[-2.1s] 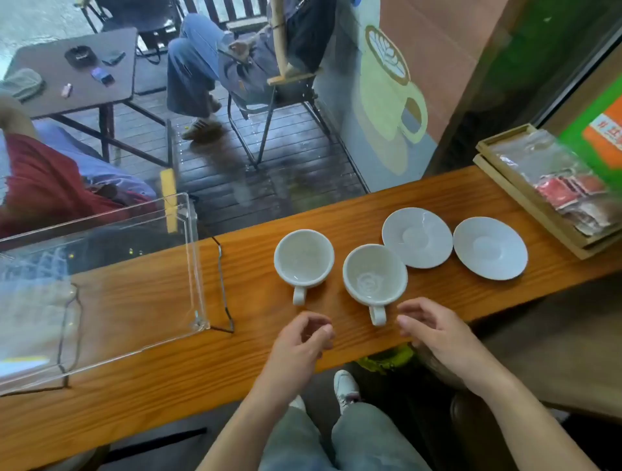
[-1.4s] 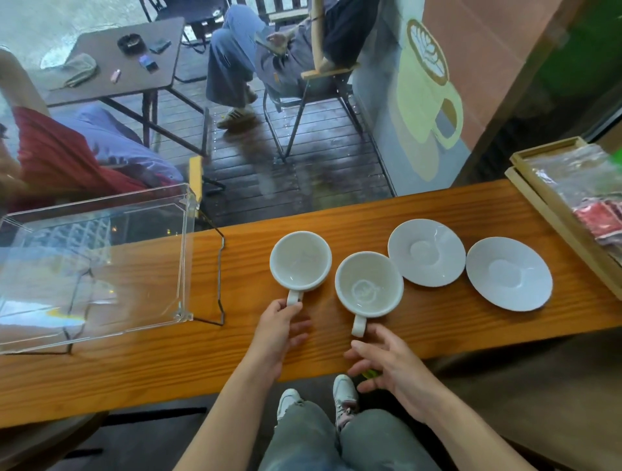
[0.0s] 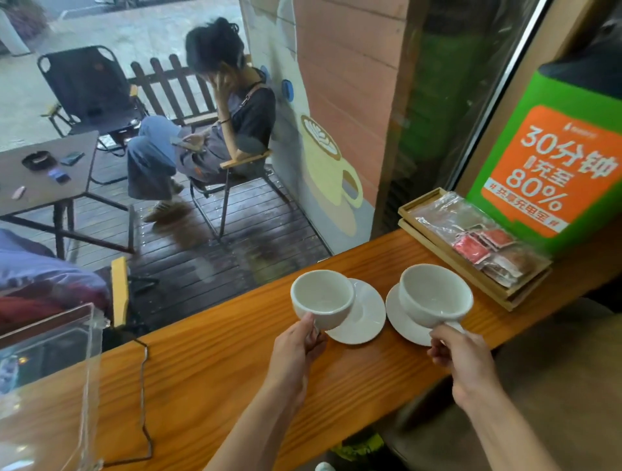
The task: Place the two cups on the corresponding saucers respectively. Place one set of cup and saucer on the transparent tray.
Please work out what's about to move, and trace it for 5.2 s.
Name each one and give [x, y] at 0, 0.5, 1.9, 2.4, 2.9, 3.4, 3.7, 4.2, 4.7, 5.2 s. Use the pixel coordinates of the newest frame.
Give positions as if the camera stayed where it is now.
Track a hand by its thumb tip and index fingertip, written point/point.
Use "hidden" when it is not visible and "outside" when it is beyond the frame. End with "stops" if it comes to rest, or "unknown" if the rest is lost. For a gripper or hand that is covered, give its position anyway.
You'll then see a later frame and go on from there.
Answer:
smaller white cup: [323, 297] [338, 297] [352, 300] [352, 300] [345, 312] [309, 332] [230, 309] outside outside outside
white saucer: [354, 312] [354, 312] [354, 312] [354, 312] [343, 326] [312, 347] [235, 325] outside outside outside
left hand: [310, 313]/[324, 321] [328, 307]/[333, 312] [320, 311]/[313, 315] [326, 276]/[311, 288] [329, 311]/[324, 315] [291, 338]/[287, 339] [201, 318]/[210, 324] outside outside outside
right hand: [428, 331]/[427, 333] [434, 330]/[433, 333] [401, 367]/[399, 366] [377, 302]/[370, 311] [366, 313]/[362, 319] [331, 327]/[332, 327] [256, 298]/[261, 303] outside/[7, 391] outside outside

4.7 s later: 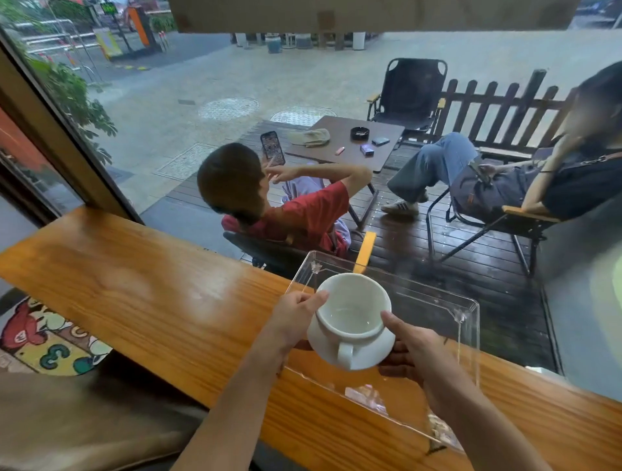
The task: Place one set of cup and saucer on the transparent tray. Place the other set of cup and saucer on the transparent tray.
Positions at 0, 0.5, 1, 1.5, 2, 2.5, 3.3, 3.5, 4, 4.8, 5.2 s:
smaller white cup: [353, 308] [338, 288] [337, 278] stops
larger white cup: outside outside outside outside outside outside outside outside outside [474, 342] [434, 334]
white saucer: [351, 333] [338, 308] [336, 298] stops
white saucer: outside outside outside outside outside outside outside outside outside [458, 366] [422, 355]
left hand: [327, 288]/[326, 300] [319, 271]/[316, 275] [323, 272]/[314, 263] [397, 298]/[381, 266] outside outside outside outside outside [450, 319]/[450, 329] [403, 320]/[391, 310]
right hand: [382, 312]/[371, 334] [357, 295]/[353, 323] [358, 281]/[355, 309] [431, 314]/[439, 302] outside outside outside outside outside [490, 340]/[469, 357] [448, 340]/[437, 351]

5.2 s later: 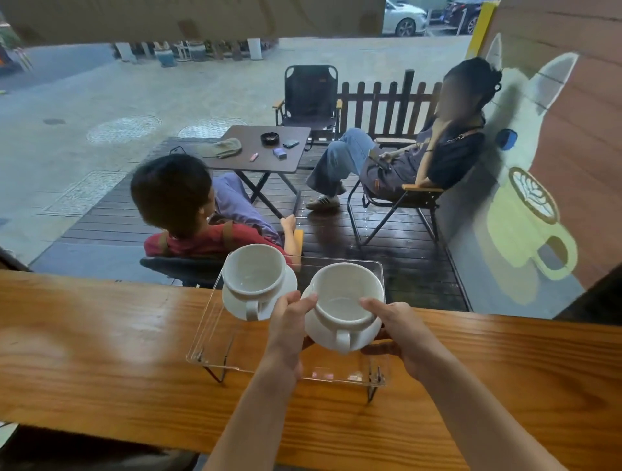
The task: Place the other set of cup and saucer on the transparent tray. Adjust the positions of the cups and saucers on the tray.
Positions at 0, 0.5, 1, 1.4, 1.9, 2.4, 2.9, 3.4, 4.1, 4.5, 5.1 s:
larger white cup: [346, 296] [338, 297] [337, 297] [334, 297] [335, 294] [335, 294] [338, 294] [340, 287] [342, 277] stops
white saucer: [341, 318] [336, 316] [335, 316] [332, 317] [332, 314] [329, 315] [333, 314] [335, 306] [336, 295] stops
left hand: [317, 291]/[309, 287] [310, 293]/[312, 295] [310, 294]/[312, 295] [318, 309]/[310, 302] [262, 343]/[261, 334] [284, 413]/[275, 383] [287, 421]/[279, 397] [288, 419]/[279, 400] [291, 411]/[281, 408] [290, 405]/[282, 409] [291, 425]/[285, 407]
right hand: [357, 297]/[354, 311] [350, 302]/[357, 312] [351, 289]/[363, 319] [359, 296]/[356, 322] [356, 304]/[355, 323] [347, 351]/[342, 340] [338, 352]/[334, 337] [342, 335]/[341, 329] [342, 320]/[343, 312] [343, 321]/[343, 308] [278, 324]/[274, 326]

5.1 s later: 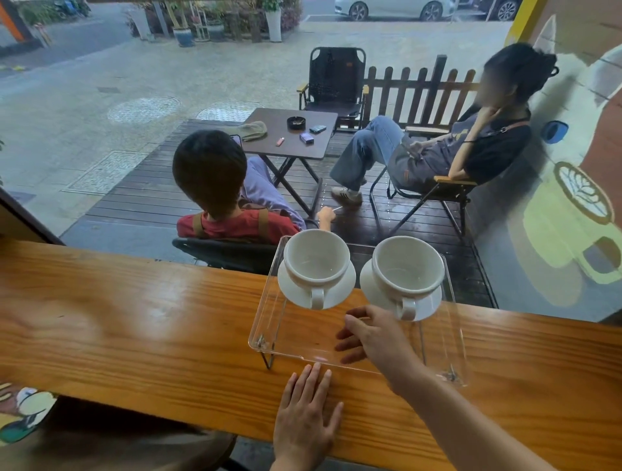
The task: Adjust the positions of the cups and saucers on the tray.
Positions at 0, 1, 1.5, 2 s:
right hand: [344, 314]/[339, 316] [320, 295]/[314, 300] [322, 293]/[313, 302] [332, 295]/[322, 305]

